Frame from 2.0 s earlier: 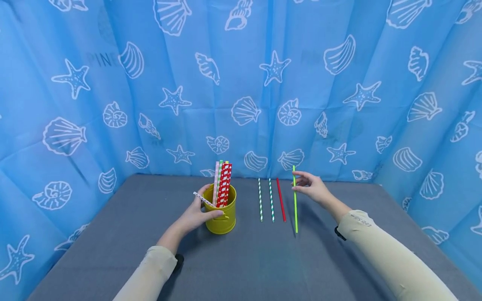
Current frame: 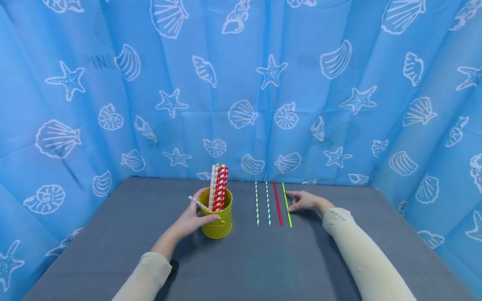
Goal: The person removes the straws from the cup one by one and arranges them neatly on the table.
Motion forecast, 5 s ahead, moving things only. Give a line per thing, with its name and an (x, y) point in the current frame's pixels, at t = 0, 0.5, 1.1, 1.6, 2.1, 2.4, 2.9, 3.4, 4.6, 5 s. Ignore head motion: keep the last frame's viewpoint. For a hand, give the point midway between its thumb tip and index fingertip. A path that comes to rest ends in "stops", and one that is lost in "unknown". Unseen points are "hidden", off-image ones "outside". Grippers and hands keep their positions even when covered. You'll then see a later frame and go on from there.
white patterned straw: (200, 205) (200, 205) (200, 205) (200, 205) (200, 205) (200, 205) (200, 205) (200, 205) (214, 205) (220, 200)
right hand: (291, 200) (290, 201) (291, 201) (292, 196) (272, 185) (255, 186) (226, 197) (213, 204) (218, 204) (224, 198)

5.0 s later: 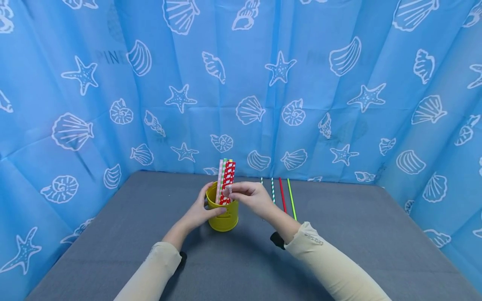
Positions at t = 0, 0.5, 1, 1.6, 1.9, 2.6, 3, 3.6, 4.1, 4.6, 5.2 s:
white patterned straw: (227, 195) (240, 185) (250, 177) (265, 176) (274, 183) (278, 189) (285, 193) (299, 195) (304, 198) stops
right hand: (232, 193) (244, 177) (263, 167) (278, 159) (282, 158) (283, 167) (288, 171) (301, 174) (306, 178) (308, 181) (305, 183)

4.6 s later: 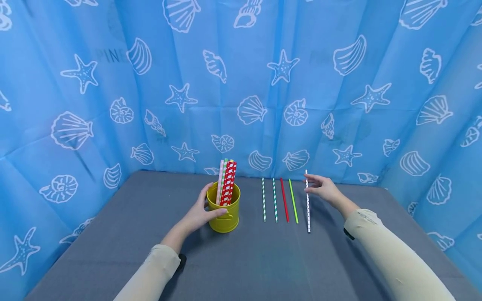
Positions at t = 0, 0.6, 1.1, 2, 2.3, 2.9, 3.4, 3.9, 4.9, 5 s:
white patterned straw: (308, 201) (305, 197) (305, 199) (313, 203) (311, 202) (308, 203) (308, 201) (308, 214) stops
right hand: (310, 182) (307, 184) (305, 188) (307, 202) (306, 203) (304, 202) (302, 200) (308, 192) (286, 180) (279, 179)

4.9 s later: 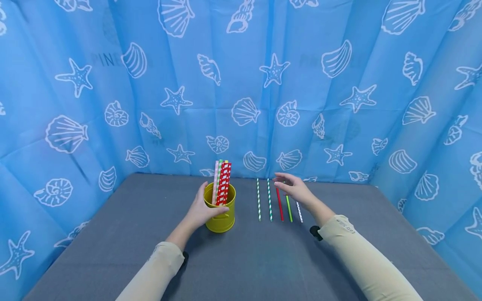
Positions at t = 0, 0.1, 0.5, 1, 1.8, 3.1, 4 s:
solid red straw: hidden hidden hidden hidden hidden (236, 163) (264, 172)
right hand: (279, 179) (273, 178) (243, 171) (230, 169) (231, 171) (247, 139) (267, 149)

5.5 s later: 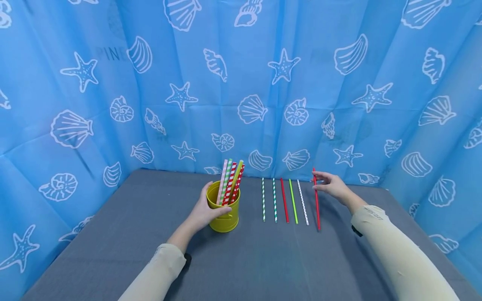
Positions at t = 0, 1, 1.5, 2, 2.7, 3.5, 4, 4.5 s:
right hand: (317, 179) (311, 188) (314, 201) (314, 204) (315, 203) (313, 194) (303, 176) (276, 172)

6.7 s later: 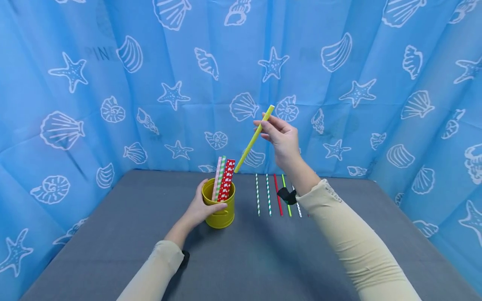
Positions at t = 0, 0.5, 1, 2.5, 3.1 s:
thick yellow straw: (254, 139) (271, 195) (267, 225) (263, 259) (265, 259)
right hand: (265, 118) (269, 164) (267, 198) (265, 239) (265, 241)

